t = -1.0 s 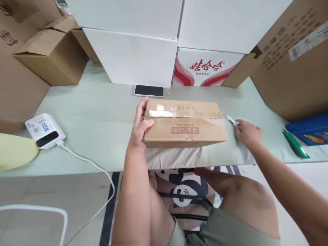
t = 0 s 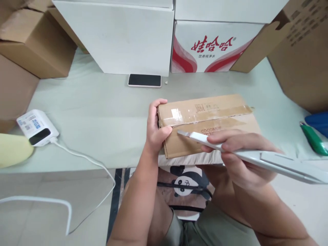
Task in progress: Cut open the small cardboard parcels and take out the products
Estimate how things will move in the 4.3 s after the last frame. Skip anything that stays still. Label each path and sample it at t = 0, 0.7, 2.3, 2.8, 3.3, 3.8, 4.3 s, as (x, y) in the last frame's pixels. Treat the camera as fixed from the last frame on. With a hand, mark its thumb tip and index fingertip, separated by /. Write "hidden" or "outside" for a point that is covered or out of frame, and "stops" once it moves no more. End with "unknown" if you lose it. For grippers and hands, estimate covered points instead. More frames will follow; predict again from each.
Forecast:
brown cardboard parcel with green print: hidden (206, 125) (209, 127) (218, 146) (214, 140) (209, 137) (216, 134)
white utility knife: (256, 157) (237, 158) hidden hidden hidden hidden (301, 128)
right hand: (216, 155)/(219, 153) (209, 150)/(205, 145) unknown

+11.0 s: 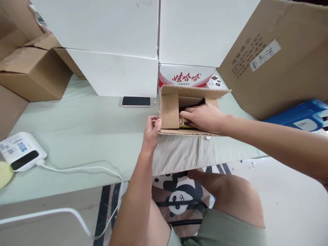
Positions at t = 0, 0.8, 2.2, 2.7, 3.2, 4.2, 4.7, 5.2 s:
brown cardboard parcel with green print: (191, 111) (194, 119) (194, 119) (194, 119) (194, 119) (194, 119) (194, 119) (191, 106)
yellow cream puff box: (186, 123) (189, 113) (197, 91) (174, 66) (243, 107) (214, 98) (215, 94) (215, 89)
left hand: (160, 119)/(157, 121) (155, 117)/(155, 119) (183, 122)/(172, 109) (166, 59)/(164, 69) (134, 120)/(140, 125) (149, 118)/(149, 124) (149, 118)/(150, 126) (149, 118)/(153, 120)
right hand: (188, 123)/(179, 119) (194, 116)/(185, 110) (207, 118)/(199, 91) unknown

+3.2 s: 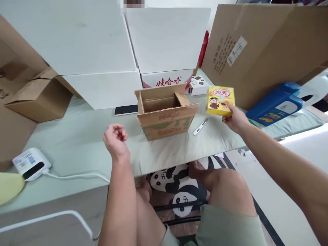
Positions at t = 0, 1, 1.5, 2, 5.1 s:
brown cardboard parcel with green print: (167, 113) (167, 113) (167, 113) (164, 108) (159, 128)
yellow cream puff box: (220, 100) (200, 97) (198, 94) (195, 89) (199, 88)
left hand: (111, 125)/(119, 129) (133, 123)/(135, 128) (133, 123)/(135, 130) (133, 123)/(139, 124) (122, 126)/(134, 123)
right hand: (228, 104)/(224, 107) (207, 100)/(210, 99) unknown

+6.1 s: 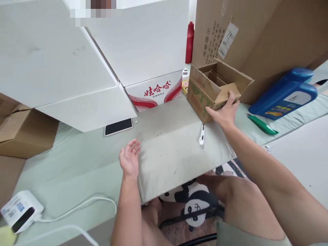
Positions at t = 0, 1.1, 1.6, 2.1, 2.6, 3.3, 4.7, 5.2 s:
brown cardboard parcel with green print: (215, 90) (200, 81) stops
white utility knife: (202, 134) (202, 134) (202, 134) (202, 134) (202, 134) (202, 134) (221, 132) (231, 189)
plain brown taped cardboard parcel: (27, 133) (27, 133) (27, 133) (34, 139) (44, 146) (160, 149) (169, 153) (177, 157)
left hand: (121, 147)/(134, 141) (113, 152)/(129, 144) (73, 181)/(92, 163) (58, 189)/(84, 166) (50, 198)/(70, 177) (131, 161)/(128, 144) (149, 170)/(139, 154) (155, 172)/(148, 157)
right hand: (206, 108)/(228, 94) (183, 113)/(182, 105) (83, 150)/(77, 142) (23, 158)/(8, 150) (42, 158)/(31, 151) (186, 145)/(182, 133) (213, 134)/(211, 124) (211, 189)/(201, 181)

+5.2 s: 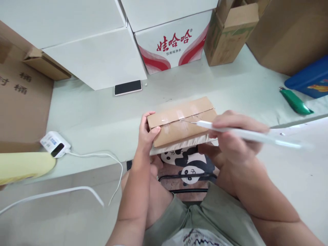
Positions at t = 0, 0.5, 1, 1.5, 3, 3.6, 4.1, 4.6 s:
white utility knife: (249, 135) (224, 142) (227, 142) (220, 138) (213, 99) stops
plain brown taped cardboard parcel: (183, 122) (180, 122) (182, 123) (182, 123) (189, 123) (195, 123) (207, 128) (207, 126)
pink product box: hidden hidden hidden hidden (176, 118) (176, 118) (184, 133) (177, 133)
left hand: (161, 126)/(154, 115) (161, 126)/(155, 114) (162, 128)/(154, 114) (162, 128)/(154, 115) (156, 120)/(150, 124) (138, 120)/(139, 133) (193, 140)/(191, 137) (184, 132)/(186, 135)
right hand: (225, 131)/(213, 129) (191, 137)/(195, 143) (192, 136)/(194, 141) (190, 135)/(190, 137) (215, 106)/(209, 108) (225, 130)/(212, 127) (213, 141)/(204, 134) (195, 152)/(200, 120)

